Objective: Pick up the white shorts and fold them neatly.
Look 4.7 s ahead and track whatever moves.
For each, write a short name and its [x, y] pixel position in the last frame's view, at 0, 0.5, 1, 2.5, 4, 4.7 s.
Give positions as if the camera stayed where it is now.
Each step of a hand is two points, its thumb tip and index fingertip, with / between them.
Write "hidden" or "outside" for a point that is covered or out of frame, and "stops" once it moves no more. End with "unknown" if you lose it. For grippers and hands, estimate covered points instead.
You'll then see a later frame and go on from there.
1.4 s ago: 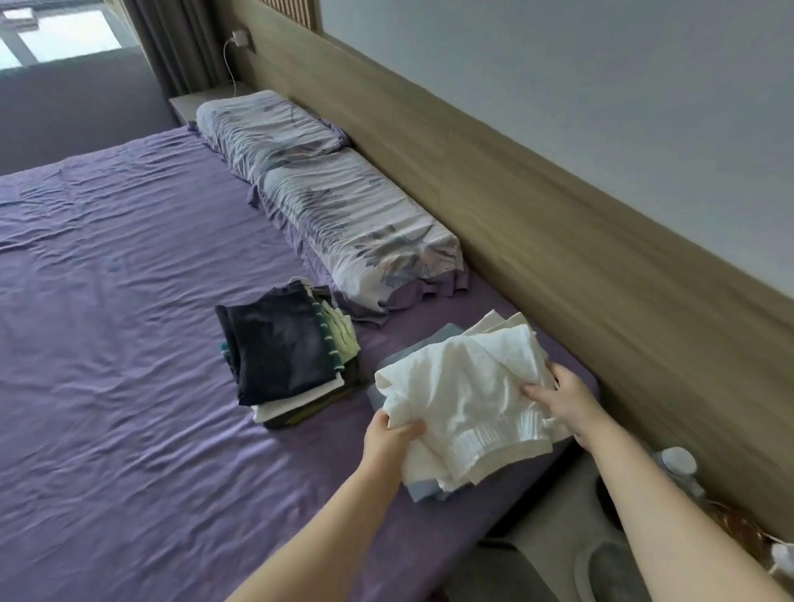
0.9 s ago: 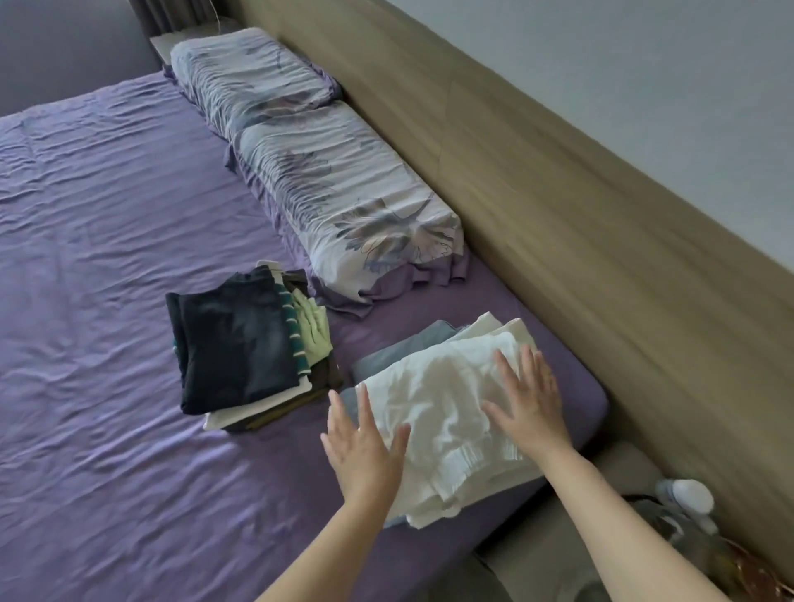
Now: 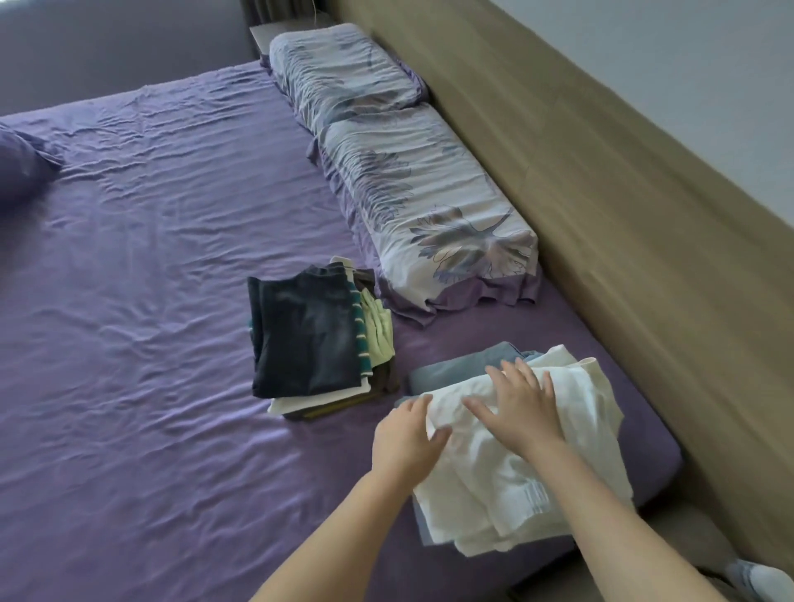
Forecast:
stack of folded clothes with black top: [316, 338] [316, 338] [315, 337] [323, 315] [526, 424] [524, 439]
left hand: [448, 419]/[428, 386] [286, 356]/[272, 340] [284, 325]/[280, 344] [266, 310]/[288, 324] [491, 415]/[424, 368] [510, 443]/[493, 394]
right hand: [464, 394]/[486, 364] [334, 352]/[364, 334] [336, 328]/[379, 302] [367, 299]/[395, 285] [570, 403]/[606, 367] [547, 419]/[543, 378]

